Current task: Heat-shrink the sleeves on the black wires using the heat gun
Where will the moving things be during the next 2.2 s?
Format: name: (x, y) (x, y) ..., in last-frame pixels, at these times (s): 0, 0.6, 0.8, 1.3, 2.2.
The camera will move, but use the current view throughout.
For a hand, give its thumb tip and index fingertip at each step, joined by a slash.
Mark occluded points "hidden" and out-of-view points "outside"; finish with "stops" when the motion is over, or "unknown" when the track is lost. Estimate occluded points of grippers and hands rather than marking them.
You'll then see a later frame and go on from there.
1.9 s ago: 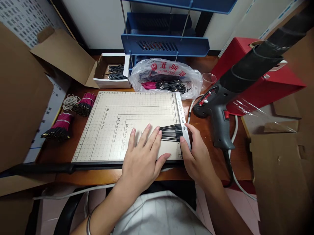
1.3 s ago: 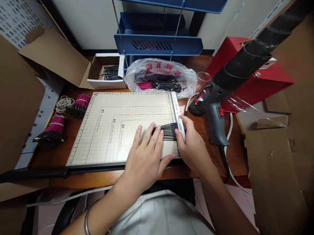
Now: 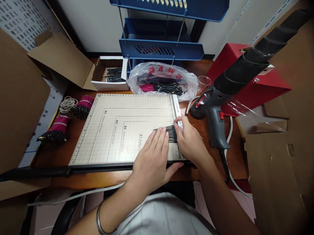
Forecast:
left hand: (183, 164)/(168, 134) (185, 165)/(169, 134) (185, 165)/(169, 134) (186, 166)/(170, 134) (148, 138)/(145, 124)
right hand: (177, 124)/(174, 122) (186, 124)/(184, 117) (179, 132)/(178, 122) (177, 123)/(179, 118) (220, 111)/(220, 100)

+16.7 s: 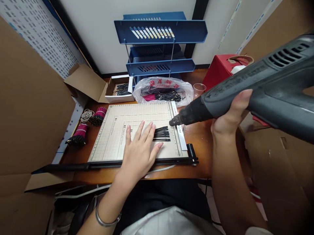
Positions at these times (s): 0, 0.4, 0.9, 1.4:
black and gray heat gun: (248, 85) (246, 81) (232, 98) (203, 95)
left hand: (161, 144)/(157, 127) (159, 144)/(157, 128) (193, 147)/(196, 151) (220, 123)/(216, 120)
right hand: (250, 91)/(232, 87) (245, 86)/(223, 87) (255, 84)/(217, 87) (221, 96)/(204, 93)

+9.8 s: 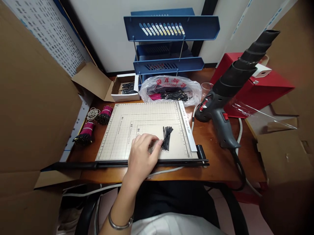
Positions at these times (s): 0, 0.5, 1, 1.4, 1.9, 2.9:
left hand: (159, 142)/(159, 144) (159, 142)/(159, 143) (160, 142)/(159, 144) (167, 142)/(162, 142) (165, 138)/(163, 144) (164, 139)/(162, 143)

